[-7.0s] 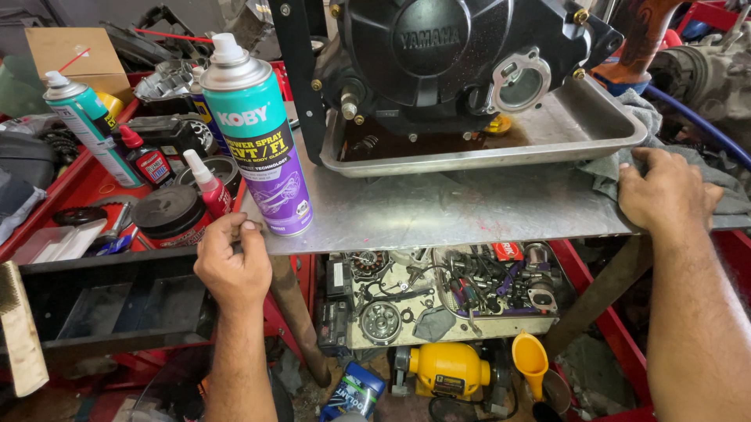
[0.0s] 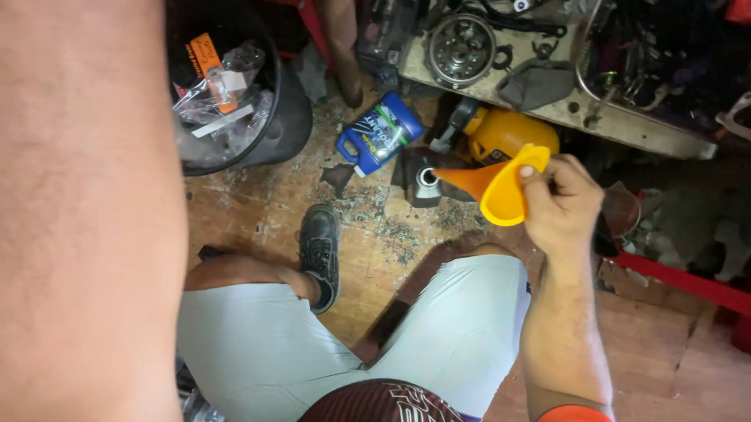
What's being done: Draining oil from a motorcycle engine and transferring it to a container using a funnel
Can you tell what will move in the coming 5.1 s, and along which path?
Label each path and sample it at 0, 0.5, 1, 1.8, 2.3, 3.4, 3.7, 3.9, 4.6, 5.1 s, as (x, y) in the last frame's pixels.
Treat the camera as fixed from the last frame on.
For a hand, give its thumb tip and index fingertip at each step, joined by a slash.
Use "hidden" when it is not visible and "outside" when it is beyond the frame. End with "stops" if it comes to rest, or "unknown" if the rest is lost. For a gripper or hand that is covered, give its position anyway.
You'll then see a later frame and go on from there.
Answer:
yellow plastic funnel: (505, 188) (440, 180) (357, 109) stops
right hand: (526, 168)/(527, 171) (455, 170)/(458, 162) (482, 172)/(497, 145) unknown

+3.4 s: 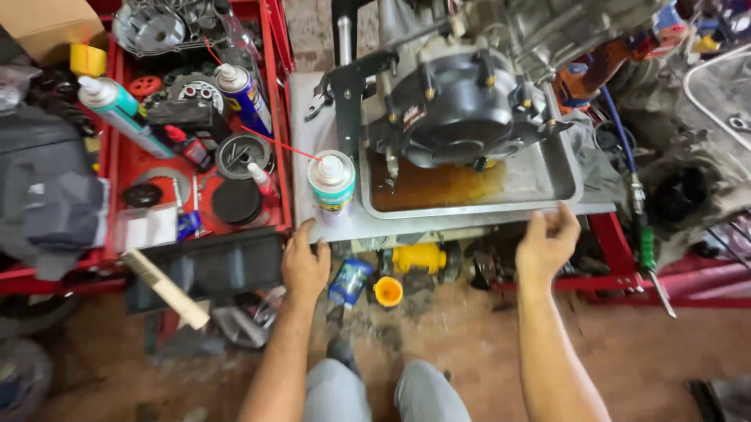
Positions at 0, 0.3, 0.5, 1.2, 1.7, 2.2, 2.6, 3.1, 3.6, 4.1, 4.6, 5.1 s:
metal oil drain tray: (469, 183) (467, 200) (458, 199) (471, 191) (475, 193) (485, 186) (492, 178) (505, 160) (506, 158) (506, 151) (513, 146) (529, 137)
gold drain plug cap: hidden hidden hidden hidden hidden hidden hidden (526, 160) (542, 144) (542, 145) (538, 148) (544, 141)
small metal coil spring: hidden hidden hidden hidden hidden (401, 189) (410, 183) (413, 178) (415, 179) (416, 178) (420, 179) (431, 176)
left hand: (322, 242)/(313, 223) (340, 298)/(335, 280) (337, 314)/(335, 295) (373, 199)/(369, 205) (373, 202)/(374, 203) (386, 203)/(386, 215) (398, 194)/(396, 213) (403, 190)/(400, 211) (405, 188)/(402, 207) (406, 189)/(403, 206) (411, 188)/(407, 208) (422, 186)/(417, 204)
right hand: (535, 215)/(561, 203) (500, 196)/(508, 179) (483, 185)/(499, 186) (486, 189)/(501, 187) (492, 189)/(511, 189) (504, 181)/(511, 163) (488, 177)/(501, 157) (518, 174)/(522, 165) (532, 159)/(536, 151) (528, 161)/(532, 155) (526, 164)/(529, 161) (533, 156)/(534, 156)

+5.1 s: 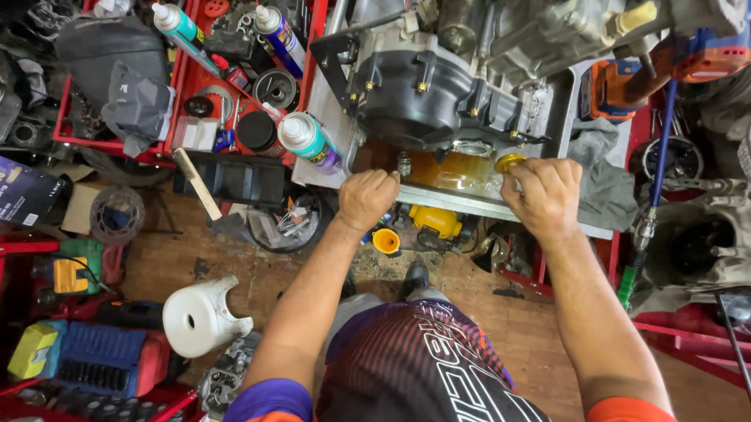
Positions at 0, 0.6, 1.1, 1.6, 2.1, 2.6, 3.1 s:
gold drain plug cap: (509, 164) (508, 161) (507, 156) (514, 157) (511, 159) (504, 163) (489, 150)
small metal coil spring: (404, 164) (406, 164) (413, 169) (431, 166) (478, 172) (490, 174) (496, 188)
left hand: (396, 170)/(388, 185) (397, 168)/(388, 186) (403, 178)/(393, 188) (418, 175)/(417, 169) (460, 175)/(456, 177) (481, 173)/(475, 179) (488, 176)/(477, 185)
right hand: (514, 166)/(513, 167) (514, 167)/(512, 164) (512, 171)/(519, 159) (530, 166)/(528, 155) (528, 170)/(527, 158) (520, 177)/(518, 160) (500, 186)/(517, 163)

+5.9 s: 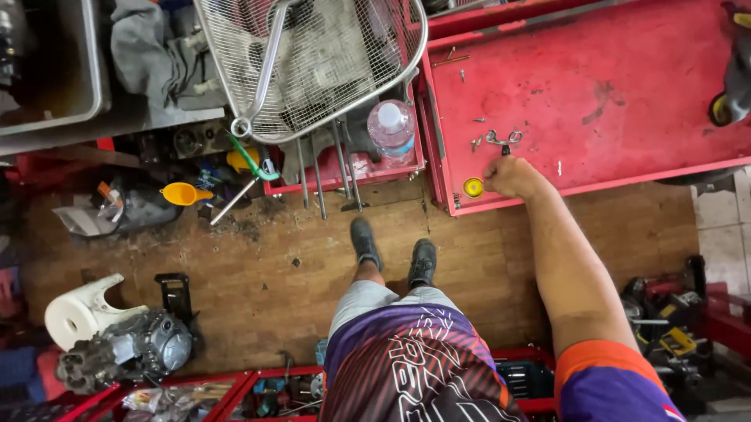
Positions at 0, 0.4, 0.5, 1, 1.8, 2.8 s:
metal oil drain tray: (41, 76) (41, 76) (41, 76) (41, 76) (51, 137) (143, 130)
right hand: (481, 191)/(485, 180) (473, 190)/(479, 195) (474, 198)/(479, 195) (350, 224)/(354, 200) (37, 122)/(60, 128) (141, 115)/(143, 107)

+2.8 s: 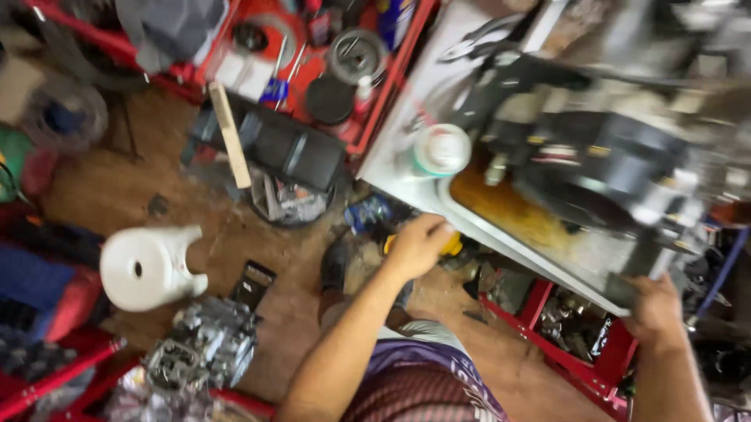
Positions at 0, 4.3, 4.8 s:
metal oil drain tray: (552, 234) (516, 203) (560, 227)
left hand: (447, 232)/(448, 227) (514, 86)/(477, 85) (449, 68)/(439, 44)

